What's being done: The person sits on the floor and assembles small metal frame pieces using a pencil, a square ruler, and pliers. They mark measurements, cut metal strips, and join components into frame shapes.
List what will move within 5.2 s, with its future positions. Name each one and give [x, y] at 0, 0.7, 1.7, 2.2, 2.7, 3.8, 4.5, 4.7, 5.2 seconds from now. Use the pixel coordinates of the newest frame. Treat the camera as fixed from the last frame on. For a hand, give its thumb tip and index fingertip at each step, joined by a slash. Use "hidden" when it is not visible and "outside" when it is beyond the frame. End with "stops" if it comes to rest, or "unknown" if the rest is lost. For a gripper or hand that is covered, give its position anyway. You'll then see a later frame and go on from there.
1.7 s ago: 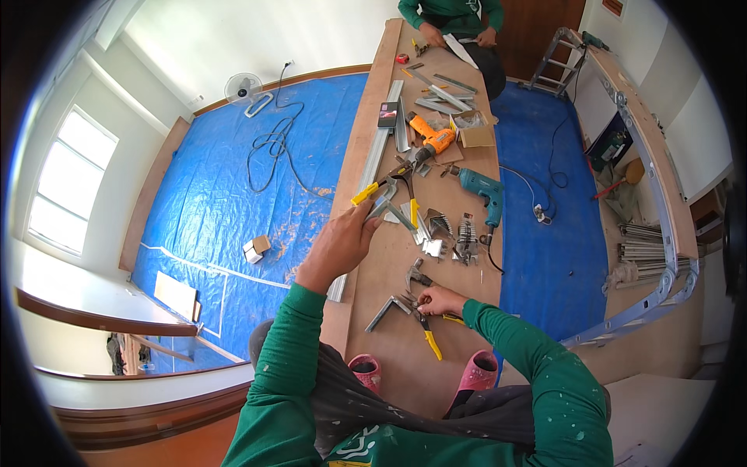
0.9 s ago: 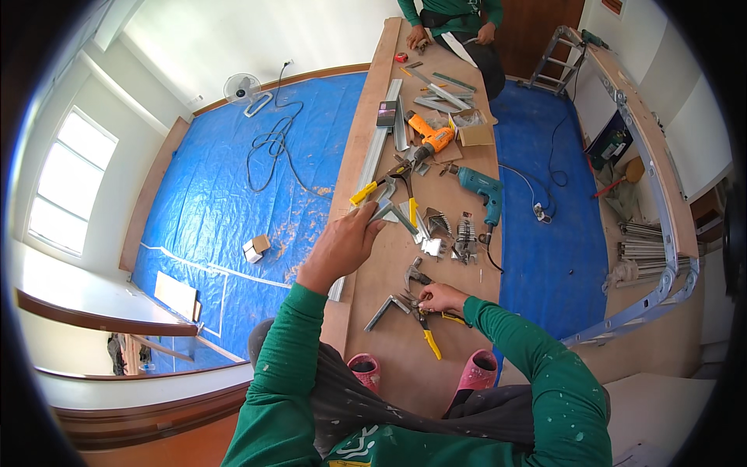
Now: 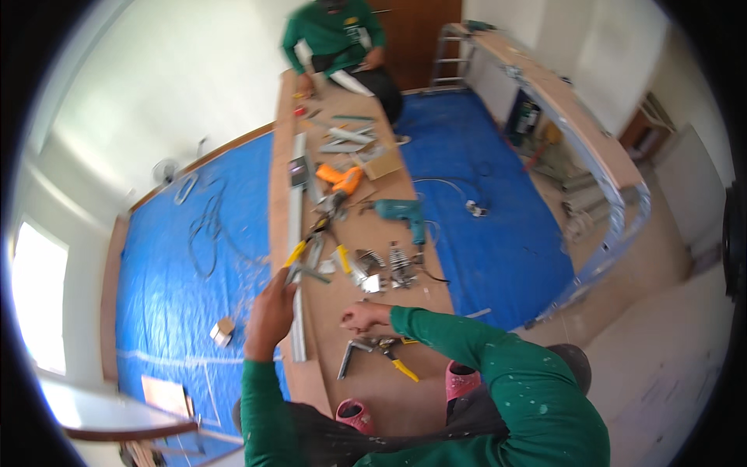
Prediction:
L-shaped metal bracket: [301, 270] [312, 260] [325, 293] [330, 295] [332, 295] [321, 287] [314, 279] [312, 286] [303, 253]
left hand: [293, 285]/[288, 268] [308, 279]/[301, 263] [323, 304]/[315, 303] [328, 312]/[317, 304] [319, 313]/[321, 299] [318, 299]/[316, 284] [308, 297]/[309, 274] [306, 298]/[307, 274] [286, 280]/[286, 258]
right hand: [341, 327]/[342, 327] [322, 256]/[319, 256] [327, 281]/[333, 299] [334, 285]/[332, 296] [336, 287]/[336, 300] [318, 279]/[324, 284] [313, 270]/[323, 278] [312, 273]/[321, 275] [346, 219]/[338, 233]

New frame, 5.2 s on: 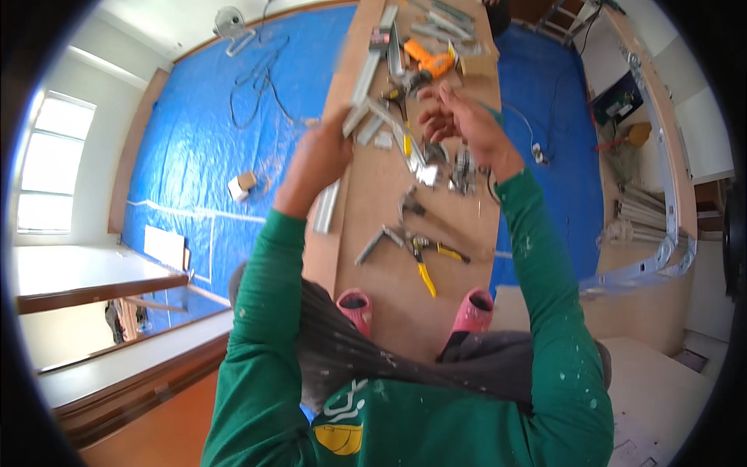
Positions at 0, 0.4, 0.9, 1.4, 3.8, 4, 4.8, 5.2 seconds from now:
L-shaped metal bracket: [371, 110] [340, 101] [365, 155] [375, 186] [415, 246] [421, 239] [401, 233] [400, 227]
yellow-handled tin snips: [420, 249] [420, 249] [417, 256] [415, 251] [415, 251] [415, 251] [422, 269] [424, 268]
left hand: [340, 134]/[348, 110] [323, 122]/[324, 105] [348, 167]/[346, 158] [352, 193]/[353, 183] [392, 245]/[396, 239] [396, 242]/[401, 235] [377, 233]/[378, 226] [376, 226]/[377, 220]
right hand: [437, 89]/[416, 103] [410, 213]/[415, 214] [407, 249]/[414, 230] [409, 230]/[421, 226] unknown

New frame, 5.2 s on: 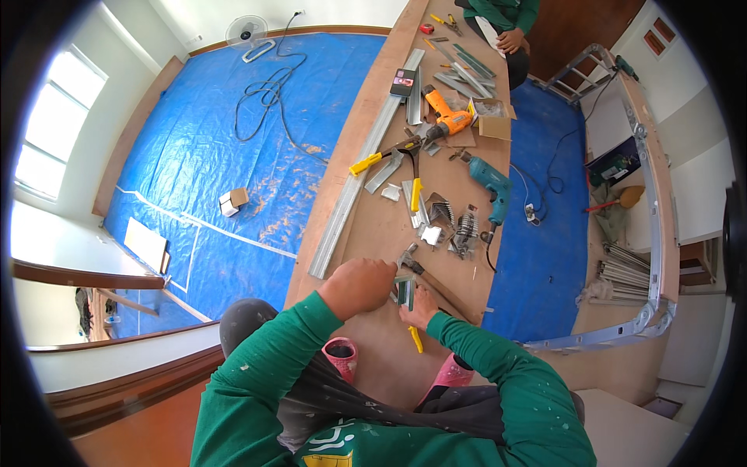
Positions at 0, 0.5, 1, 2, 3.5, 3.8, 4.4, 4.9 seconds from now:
L-shaped metal bracket: [404, 288] [388, 255] [386, 250] [369, 202] hidden [427, 175] [437, 158] [438, 158]
L-shaped metal bracket: [377, 288] [377, 288] [377, 288] [377, 288] [421, 246] [428, 194] [435, 177] [438, 180]
yellow-handled tin snips: [412, 320] [418, 318] [426, 312] [448, 286] [557, 437] [538, 292] [460, 292] [464, 294]
claw hammer with wooden handle: [431, 279] [431, 279] [416, 259] [422, 258] hidden [541, 235] [481, 213] [487, 232]
left hand: [381, 285]/[381, 279] [362, 259]/[364, 253] [362, 253]/[362, 246] [351, 206]/[350, 200] [428, 220]/[415, 204] [425, 198]/[412, 185] [431, 177]/[422, 166] [438, 180]/[427, 167]
right hand: [402, 311]/[410, 291] [399, 306]/[401, 288] [407, 288]/[409, 277] [428, 288]/[426, 280] [558, 384]/[569, 365] [532, 283]/[534, 274] [447, 292]/[442, 277] [450, 297]/[443, 284]

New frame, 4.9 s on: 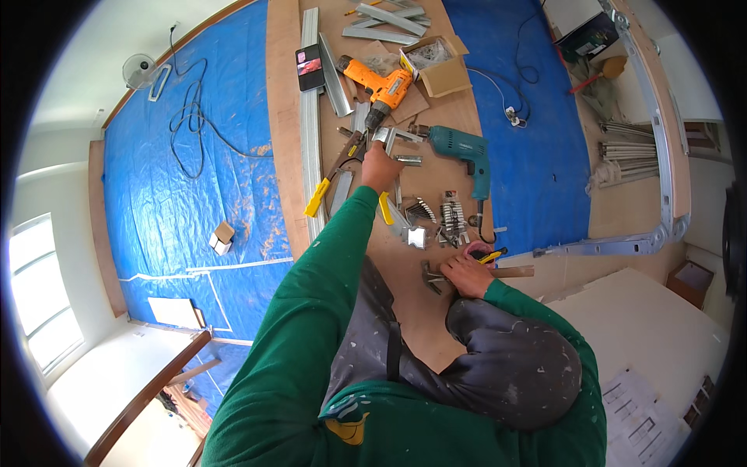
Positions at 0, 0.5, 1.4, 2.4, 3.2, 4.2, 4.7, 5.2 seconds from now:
L-shaped metal bracket: [391, 135] [356, 209] [366, 197] [361, 222] [363, 212] [361, 219] stops
left hand: [401, 163]/[383, 151] [362, 213]/[359, 222] [373, 208]/[365, 216] [371, 246]/[361, 237] [383, 245]/[379, 242] [378, 248]/[373, 246] stops
right hand: [456, 279]/[445, 270] [452, 280]/[445, 268] [450, 283]/[447, 267] [451, 284]/[445, 264] [488, 289]/[500, 258] [468, 289]/[471, 266] stops

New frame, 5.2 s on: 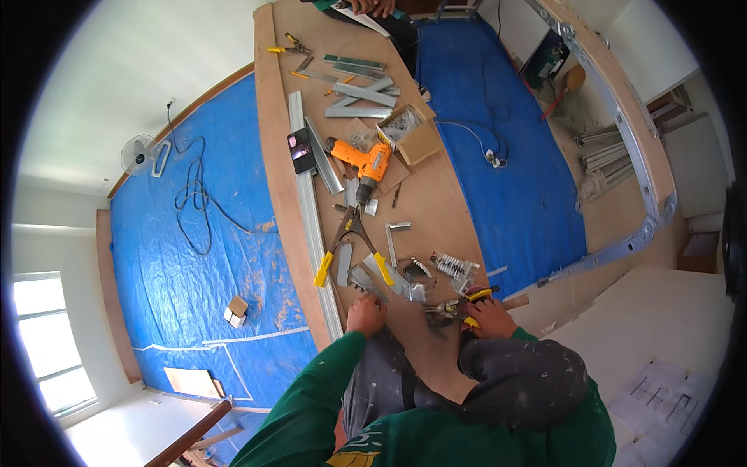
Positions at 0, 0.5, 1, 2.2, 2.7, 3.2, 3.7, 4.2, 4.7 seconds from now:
L-shaped metal bracket: [365, 281] [366, 280] [354, 271] [340, 239] [352, 188] [368, 207] [376, 195] [377, 179] [370, 244]
wide galvanized metal angle piece: [344, 264] [344, 264] [344, 264] [354, 266] [364, 223] [382, 237] [390, 226] [420, 180] [418, 70]
small square metal plate: hidden hidden hidden hidden [383, 221] [423, 233] [430, 230] [436, 227] [436, 227]
left hand: [383, 305]/[377, 305] [379, 292]/[373, 296] [362, 272]/[349, 273] [347, 244]/[351, 243] [358, 195]/[362, 202] [377, 212]/[368, 210] [398, 206]/[379, 195] [371, 194]/[374, 200] [370, 260]/[363, 256]
right hand: [472, 329]/[469, 309] [475, 333]/[472, 307] [470, 322]/[470, 302] [401, 246]/[405, 245] [392, 228]/[390, 205] [429, 229]/[424, 222] [420, 219]/[418, 198] [426, 153]/[426, 150] [439, 47]/[446, 50]

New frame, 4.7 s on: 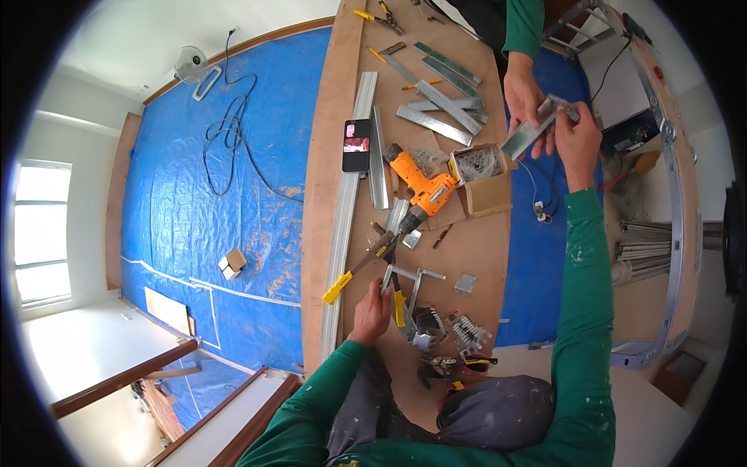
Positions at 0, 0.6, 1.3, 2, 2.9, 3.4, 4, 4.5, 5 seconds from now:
L-shaped metal bracket: [393, 273] [382, 292] [381, 291] [380, 292] [387, 293] stops
wide galvanized metal angle piece: [533, 126] [431, 39] [431, 39] [431, 39] [431, 39] [431, 39] [431, 39] [431, 39] hidden
short galvanized metal strip: [448, 106] [448, 106] [442, 96] [428, 104] [425, 109] [417, 112] stops
left hand: [388, 291]/[381, 282] [373, 298]/[371, 293] stops
right hand: [561, 104]/[565, 110] [512, 164]/[520, 148] [455, 130]/[454, 110] [451, 130]/[454, 123] [448, 125]/[443, 111] [443, 130]/[442, 113] [426, 81]/[422, 77] [420, 82]/[416, 76] [419, 85]/[418, 81]

